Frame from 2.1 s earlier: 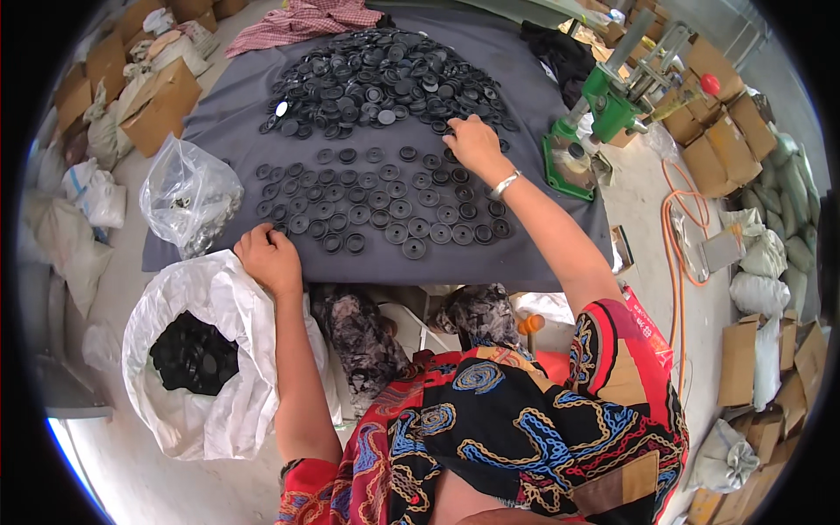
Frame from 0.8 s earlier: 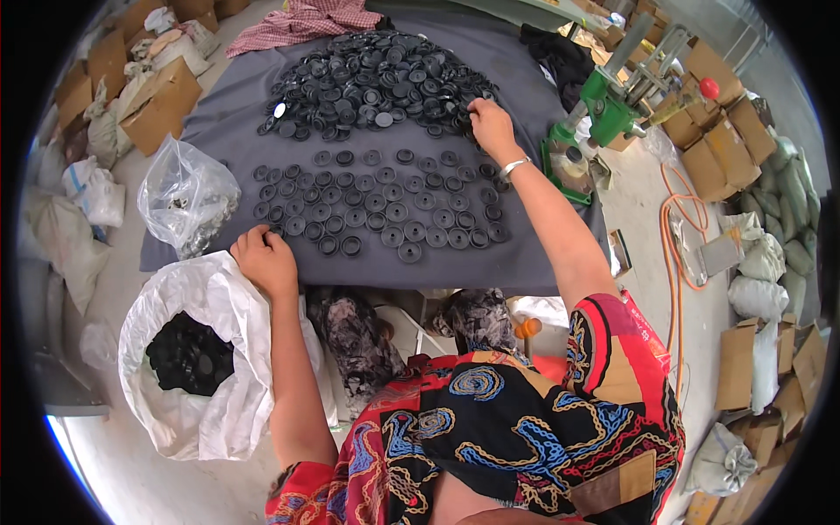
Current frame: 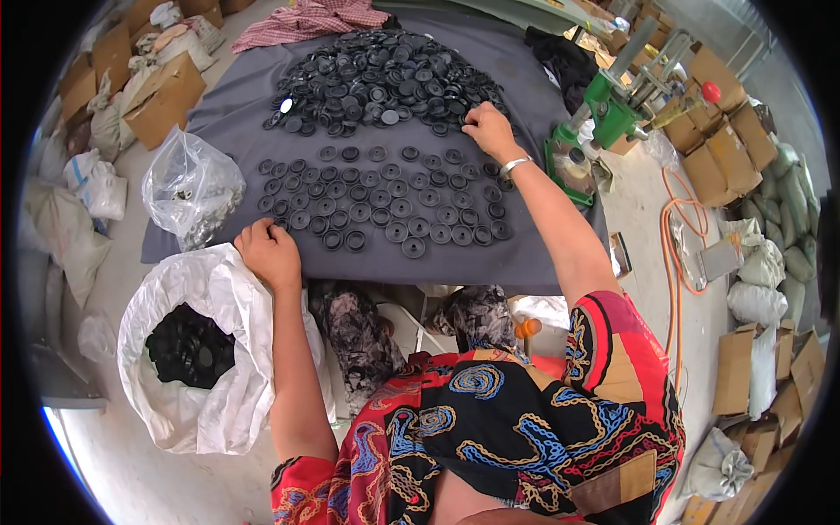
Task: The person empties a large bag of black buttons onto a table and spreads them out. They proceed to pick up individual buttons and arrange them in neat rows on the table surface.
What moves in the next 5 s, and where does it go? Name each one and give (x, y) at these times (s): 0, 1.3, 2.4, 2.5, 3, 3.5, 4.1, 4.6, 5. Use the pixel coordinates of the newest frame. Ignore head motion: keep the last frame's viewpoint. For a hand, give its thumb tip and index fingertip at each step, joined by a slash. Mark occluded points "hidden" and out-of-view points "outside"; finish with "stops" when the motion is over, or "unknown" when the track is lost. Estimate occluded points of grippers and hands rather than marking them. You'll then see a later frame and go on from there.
black round button: hidden hidden (480, 129) (480, 130) (528, 174) (522, 198) stops
black round button: hidden hidden hidden hidden hidden hidden (480, 133) (519, 222) (516, 223)
right hand: (465, 128)/(469, 124) (497, 145)/(504, 139) (479, 134)/(479, 126) (481, 133)/(480, 127) (530, 172)/(526, 170) (509, 169)/(510, 166) (475, 142)/(476, 132) (517, 228)/(516, 215) (498, 139)/(510, 133)

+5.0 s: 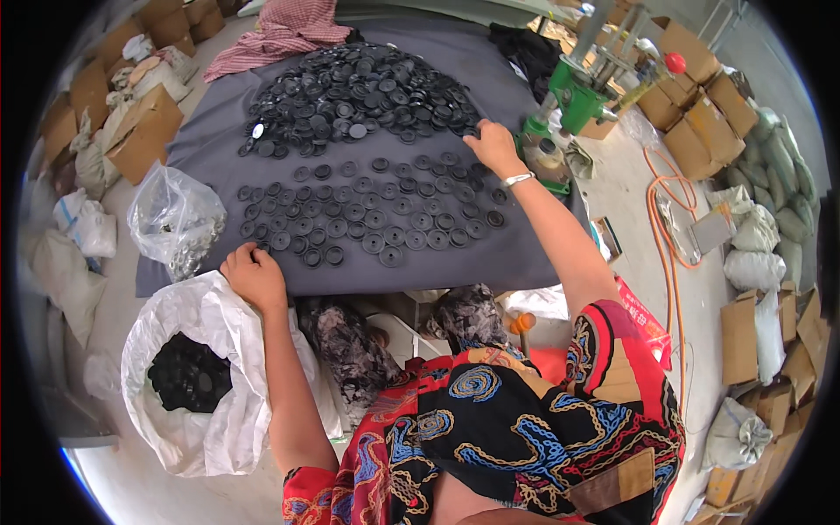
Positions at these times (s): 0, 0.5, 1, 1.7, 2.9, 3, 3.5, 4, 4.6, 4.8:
black round button: (471, 133) (449, 138) (367, 151) (407, 131) (481, 251) stops
right hand: (469, 139)/(480, 132) (447, 149)/(448, 134) (370, 161)/(364, 147) (408, 142)/(409, 129) (476, 134)/(486, 126) (475, 131)/(486, 123) (452, 133)/(468, 123) (448, 128)/(461, 122) (457, 144)/(462, 130) (455, 146)/(460, 130)

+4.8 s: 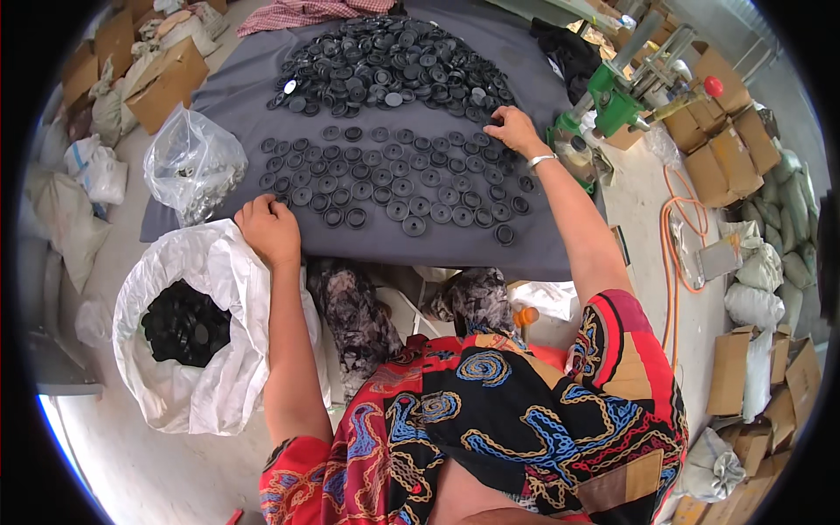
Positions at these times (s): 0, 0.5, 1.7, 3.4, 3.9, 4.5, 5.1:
black round button: (496, 122) (472, 210) (530, 228) (520, 229) stops
right hand: (487, 130)/(493, 116) (472, 227)/(470, 199) (532, 226)/(534, 216) (441, 247)/(445, 229) (455, 240)/(449, 222) (466, 233)/(463, 222) (462, 245)/(457, 235)

